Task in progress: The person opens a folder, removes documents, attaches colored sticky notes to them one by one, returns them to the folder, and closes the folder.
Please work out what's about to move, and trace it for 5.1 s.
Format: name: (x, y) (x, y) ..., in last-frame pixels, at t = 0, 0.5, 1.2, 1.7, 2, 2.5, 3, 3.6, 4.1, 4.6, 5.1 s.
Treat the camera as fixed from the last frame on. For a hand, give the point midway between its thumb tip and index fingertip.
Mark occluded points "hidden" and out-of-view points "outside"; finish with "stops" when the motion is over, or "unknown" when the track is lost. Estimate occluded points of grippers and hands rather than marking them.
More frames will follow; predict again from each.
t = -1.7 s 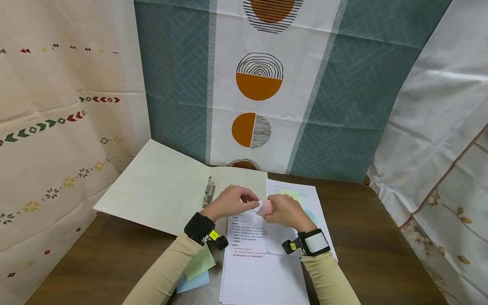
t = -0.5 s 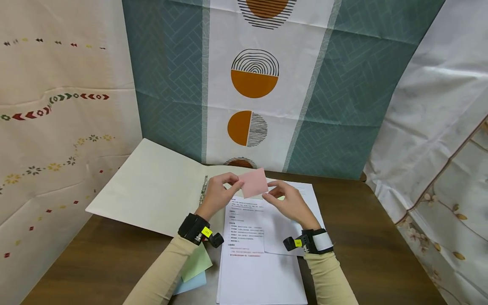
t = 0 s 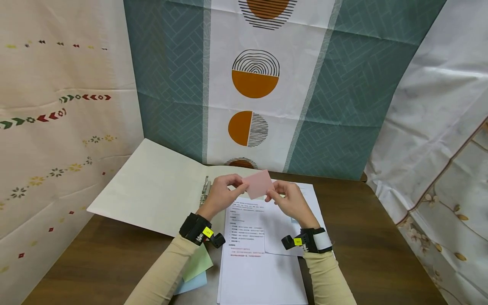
pink sticky note pad: (258, 184) (255, 198) (250, 183) (256, 193) (255, 195) (267, 185) (257, 190) (256, 193) (254, 194) stops
left hand: (245, 186) (247, 197) (240, 186) (248, 195) (250, 196) (245, 185) (248, 191) (248, 192) (249, 194) (244, 190) (242, 190)
right hand: (265, 193) (265, 202) (264, 186) (252, 194) (250, 198) (263, 187) (251, 193) (255, 191) (265, 190) (268, 191) (270, 193)

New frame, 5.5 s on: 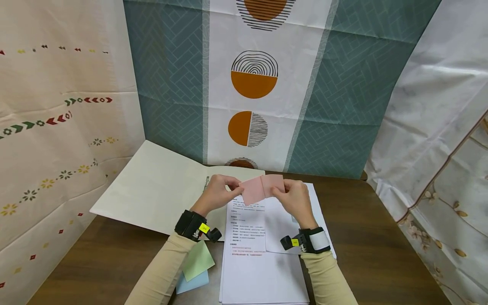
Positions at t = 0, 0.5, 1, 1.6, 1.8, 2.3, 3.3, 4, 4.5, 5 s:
pink sticky note pad: (252, 191) (252, 189) (245, 189) (222, 216) (210, 236) (194, 270) (193, 275) stops
single pink sticky note: (273, 185) (277, 183) (283, 183) (281, 183) (281, 182) (279, 183) (272, 181) (265, 184) (259, 190) (254, 190)
left hand: (241, 189) (238, 188) (231, 189) (206, 212) (197, 228) (190, 255) (205, 238) (239, 185) (247, 182) (239, 180)
right hand: (273, 191) (279, 190) (284, 188) (281, 188) (281, 188) (279, 188) (275, 187) (274, 191) (266, 193) (259, 193)

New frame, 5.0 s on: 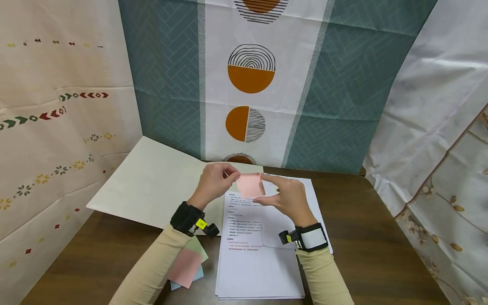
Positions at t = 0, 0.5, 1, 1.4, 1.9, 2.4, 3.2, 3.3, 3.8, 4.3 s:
single pink sticky note: (250, 186) (248, 196) (249, 204) (250, 221) (247, 229) (247, 230) (247, 227) stops
left hand: (236, 175) (236, 184) (237, 196) (237, 213) (234, 218) (235, 219) (234, 218) (235, 219) (235, 218) (238, 213)
right hand: (255, 189) (260, 183) (258, 200) (258, 214) (254, 220) (256, 221) (246, 220) (249, 220) (249, 221) (258, 222)

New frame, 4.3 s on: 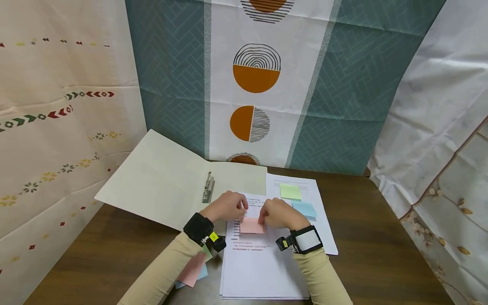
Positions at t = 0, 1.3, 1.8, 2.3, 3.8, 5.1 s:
white sheet with green and blue notes: (297, 213) (297, 213) (297, 213) (297, 213) (294, 212) (303, 193)
left hand: (242, 212) (245, 217) (233, 220) stops
right hand: (262, 222) (264, 223) (264, 222) (270, 196) (309, 209) (330, 187)

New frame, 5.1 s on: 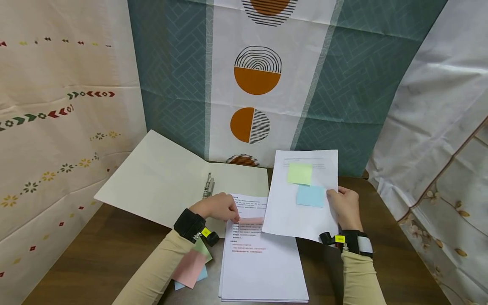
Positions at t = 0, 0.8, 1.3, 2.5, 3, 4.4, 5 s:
white sheet with green and blue notes: (303, 194) (298, 194) (279, 212) (262, 241) stops
stack of printed documents: (262, 247) (262, 247) (262, 247) (262, 247) (262, 247) (256, 246) (249, 246)
left hand: (235, 221) (237, 213) (226, 207) (226, 221) (226, 226) stops
right hand: (330, 189) (324, 190) (304, 202) (284, 224) (284, 233) (287, 228) (285, 220)

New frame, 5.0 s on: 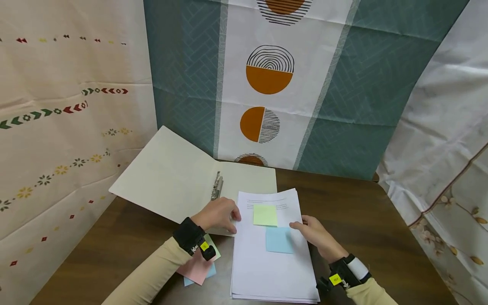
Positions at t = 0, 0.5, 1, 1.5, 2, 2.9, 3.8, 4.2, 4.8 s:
white sheet with green and blue notes: (272, 241) (273, 240) (273, 241) (281, 222) (295, 193) (297, 211) (291, 214) (298, 215) (308, 216)
stack of printed documents: (272, 246) (274, 244) (273, 247) (289, 225) (314, 188) (318, 208) (307, 215) (310, 219) (321, 218)
left hand: (235, 228) (235, 229) (235, 228) (248, 206) (251, 191) (255, 210) (252, 207) (239, 214) (219, 225)
right hand: (294, 221) (295, 220) (291, 230) (304, 215) (319, 198) (316, 226) (311, 227) (319, 226) (329, 225)

